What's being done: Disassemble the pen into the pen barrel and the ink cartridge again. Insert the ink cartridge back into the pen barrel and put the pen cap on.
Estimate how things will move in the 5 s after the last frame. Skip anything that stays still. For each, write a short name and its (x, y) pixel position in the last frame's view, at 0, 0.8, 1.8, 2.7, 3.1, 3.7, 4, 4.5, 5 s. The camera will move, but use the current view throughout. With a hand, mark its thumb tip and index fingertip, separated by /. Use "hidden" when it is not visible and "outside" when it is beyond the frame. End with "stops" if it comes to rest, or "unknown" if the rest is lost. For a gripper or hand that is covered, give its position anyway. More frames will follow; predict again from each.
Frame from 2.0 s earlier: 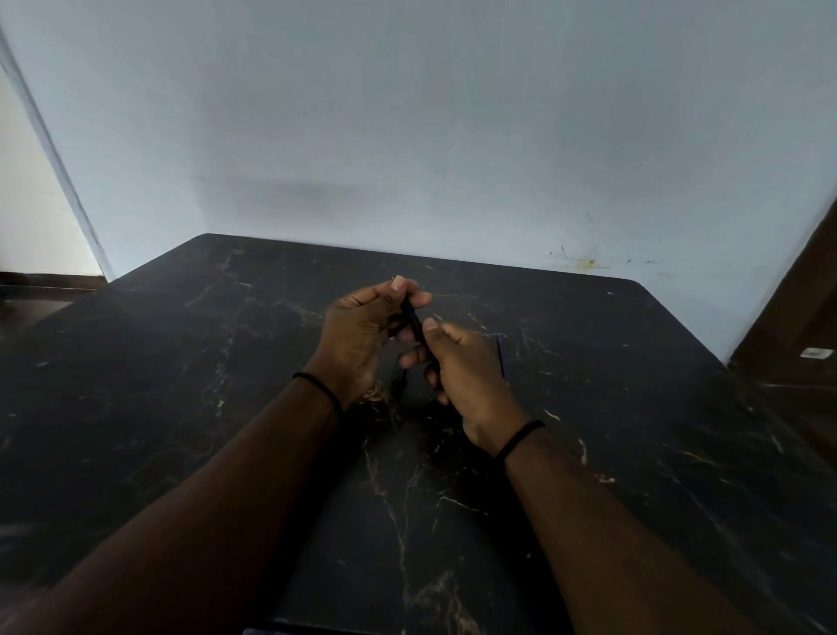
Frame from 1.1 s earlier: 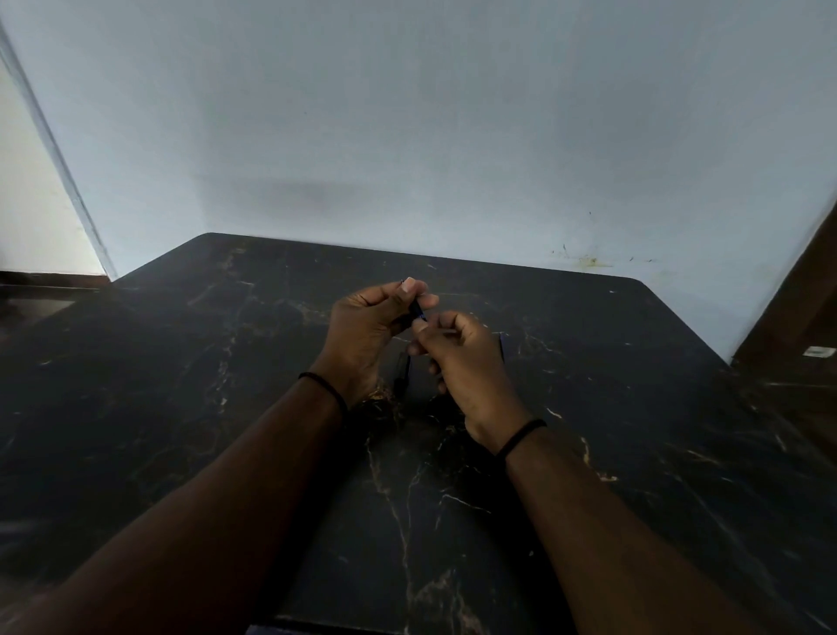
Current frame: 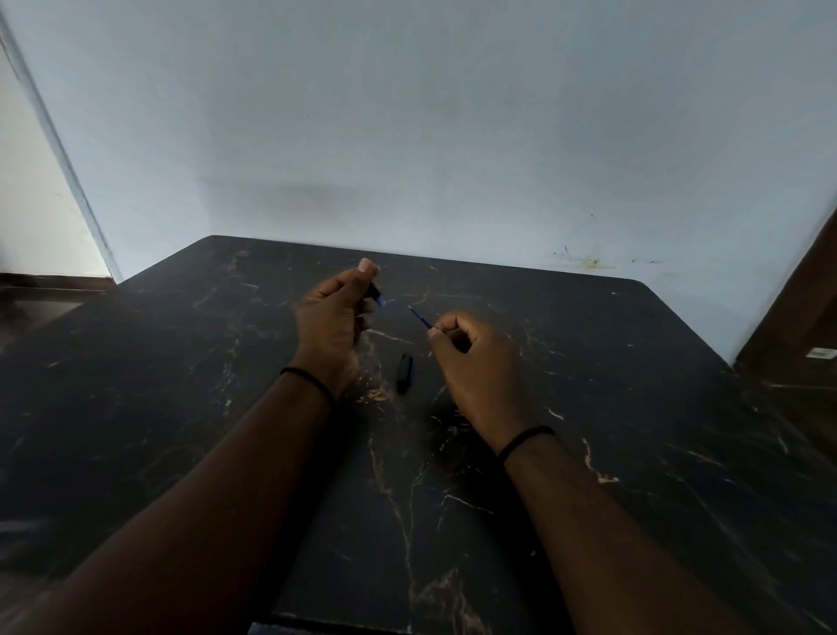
black pen barrel: (458, 344) (467, 338) (445, 336) (444, 336) (442, 335) (441, 332) (437, 329) (430, 320) (408, 304)
blue ink cartridge: (430, 326) (443, 321) (525, 277) (515, 368) (518, 365) hidden hidden hidden hidden
blue ink cartridge: hidden hidden (478, 366) (478, 366) (478, 366) (478, 366) (470, 356) (456, 360) (480, 284)
left hand: (370, 268)/(376, 277) (398, 316)/(384, 335) (450, 337)/(443, 340) (447, 339)/(439, 344) (446, 336)/(441, 343) (444, 333)/(441, 335) (442, 329)/(436, 331) (433, 321)/(429, 327) (414, 306)/(405, 309)
right hand: (436, 328)/(436, 341) (446, 324)/(442, 337) (522, 281)/(525, 292) (530, 339)/(529, 367) (530, 343)/(528, 363) (506, 327)/(507, 341) (464, 352)/(486, 363) (446, 364)/(462, 365) (466, 305)/(459, 283)

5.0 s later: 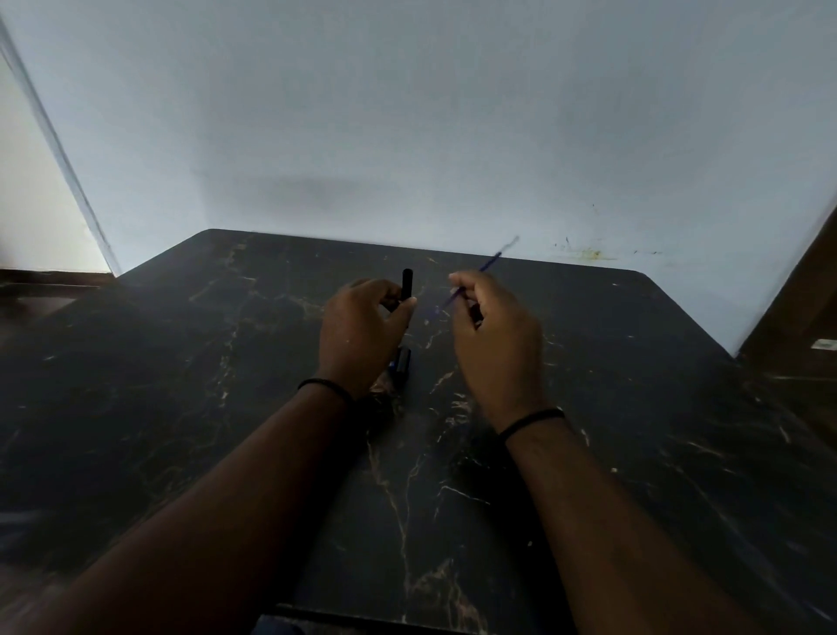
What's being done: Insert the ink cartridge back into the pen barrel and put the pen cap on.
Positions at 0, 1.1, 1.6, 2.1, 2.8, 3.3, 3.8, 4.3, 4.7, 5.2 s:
black pen barrel: (405, 296) (431, 308) (392, 282) (382, 278) (386, 285) (416, 302) (418, 304) (421, 304) (428, 307) (435, 309)
black pen grip with blue tip: hidden hidden (396, 359) (394, 350) (429, 320) (500, 269) (504, 273) (498, 280) (491, 287) (479, 289)
blue ink cartridge: (477, 274) (466, 283) (381, 248) (373, 246) (383, 253) (445, 284) (450, 291) (452, 295) (457, 299) hidden
left hand: (412, 297)/(403, 300) (439, 314)/(435, 301) (397, 281)/(393, 290) (386, 279)/(383, 289) (391, 288)/(386, 290) (415, 305)/(414, 294) (418, 309)/(417, 295) (418, 308)/(419, 301) (421, 313)/(423, 305) (429, 317)/(430, 307)
right hand: (464, 296)/(457, 274) (470, 278)/(464, 278) (425, 327)/(423, 322) (383, 354)/(397, 348) (435, 324)/(427, 314) (492, 271)/(493, 260) (496, 276)/(496, 269) (488, 279)/(488, 277) (484, 283)/(483, 291) (468, 288)/(469, 299)

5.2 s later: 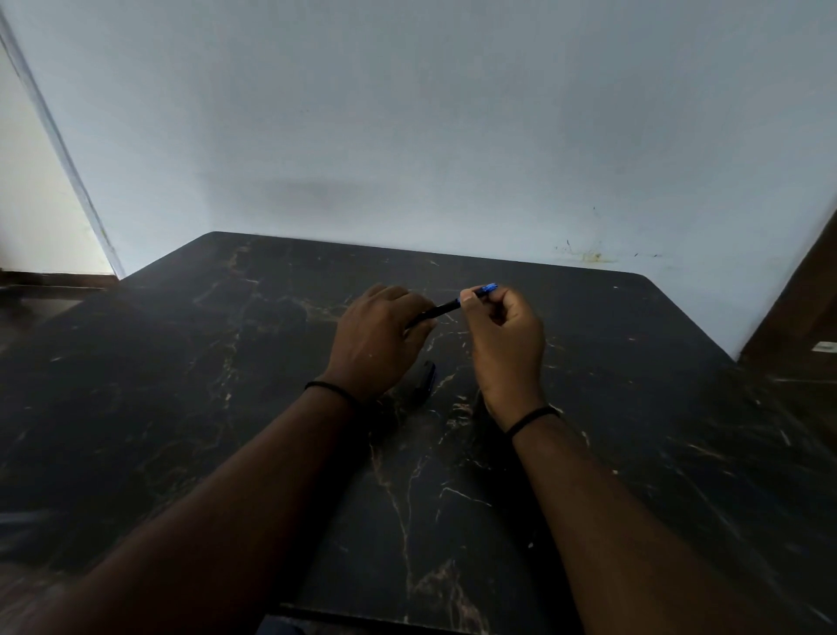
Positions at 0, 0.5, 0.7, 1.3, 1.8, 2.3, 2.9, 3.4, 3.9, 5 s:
black pen barrel: (435, 312) (438, 313) (440, 317) (439, 315) (437, 316) (438, 317) (438, 316) (436, 317) (434, 318) (405, 303)
black pen grip with blue tip: (480, 292) (478, 289) (480, 295) (478, 290) (469, 285) (469, 286) (465, 285) (458, 289) (463, 292) (435, 283)
dark pen cap: (425, 381) (425, 381) (425, 381) (425, 381) (425, 381) (425, 381) (425, 381) (425, 381) (425, 381) (425, 364)
left hand: (430, 319)/(431, 310) (431, 323)/(435, 313) (436, 327)/(438, 315) (437, 325)/(436, 314) (439, 328)/(433, 316) (440, 329)/(433, 319) (439, 332)/(433, 323) (439, 333)/(430, 326) (442, 328)/(446, 317) (408, 310)/(405, 299)
right hand: (468, 291)/(469, 301) (477, 289)/(471, 272) (471, 284)/(475, 287) (470, 280)/(479, 285) (464, 283)/(473, 281) (459, 287)/(470, 280) (467, 290)/(461, 270) (457, 291)/(449, 275) (455, 293)/(445, 280) (415, 357)/(428, 355)

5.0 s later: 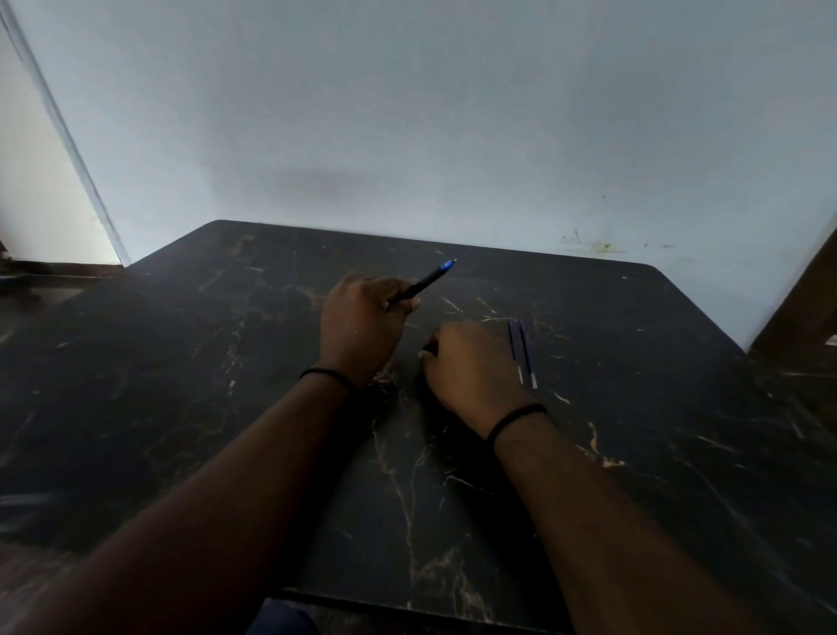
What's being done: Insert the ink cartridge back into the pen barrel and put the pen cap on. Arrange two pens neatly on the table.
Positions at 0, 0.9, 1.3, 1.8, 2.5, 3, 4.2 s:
black pen barrel: (411, 291) (438, 291) (444, 299) (444, 296) (456, 311) (452, 309) (393, 335)
dark pen cap: (430, 351) (492, 278) (486, 284) (481, 268) (487, 273) (472, 268) (398, 309)
black capped pen: hidden hidden hidden hidden (347, 339) (347, 339) (352, 318)
left hand: (414, 298)/(410, 287) (421, 297)/(422, 289) (442, 306)/(438, 299) (443, 300)/(444, 302) (456, 313)/(445, 335) (453, 312)/(450, 340) (353, 314)/(339, 329)
right hand: (420, 346)/(433, 345) (482, 274)/(486, 267) (493, 272)/(492, 261) (485, 274)/(493, 245) (487, 265)/(504, 249) (472, 270)/(485, 246) (391, 321)/(409, 353)

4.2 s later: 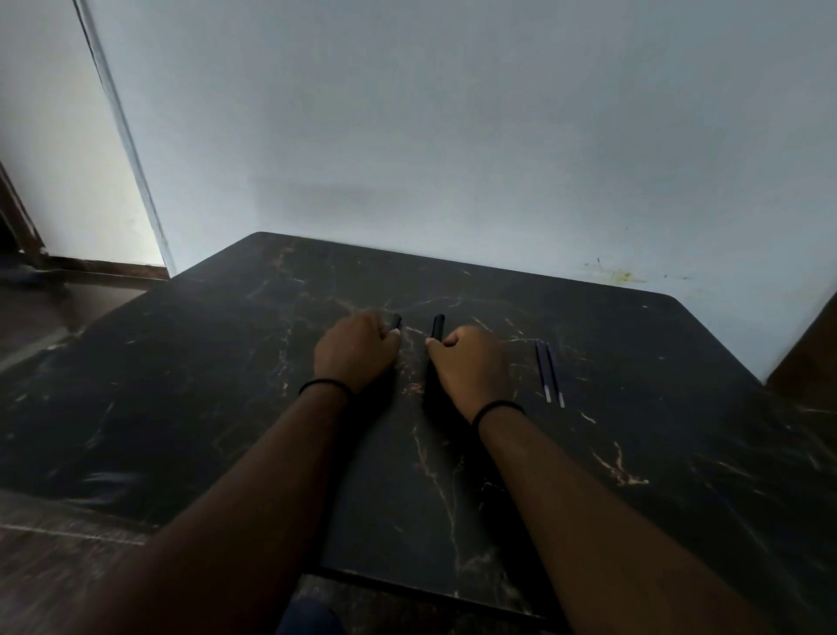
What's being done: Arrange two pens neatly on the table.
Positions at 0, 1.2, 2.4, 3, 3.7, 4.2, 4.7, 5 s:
black pen barrel: (433, 351) (421, 368) stops
blue ink cartridge: (555, 374) (555, 374) (549, 355) (531, 367) (530, 362) (533, 386) stops
blue ink cartridge: (541, 372) (541, 372) (542, 354) (528, 366) (527, 362) (529, 386) stops
left hand: (394, 329)/(381, 342) (390, 324)/(378, 336) (403, 320)/(396, 328) (398, 325)/(392, 336) (399, 330)/(393, 344) (402, 345)/(395, 348) (356, 379)/(344, 373) (348, 371)/(350, 370)
right hand: (430, 338)/(446, 368) (441, 320)/(448, 340) (551, 357)/(557, 365) (534, 372)/(536, 381) (533, 365)/(541, 380) (571, 378)/(562, 377) (531, 400)/(521, 413) (439, 377)/(440, 394)

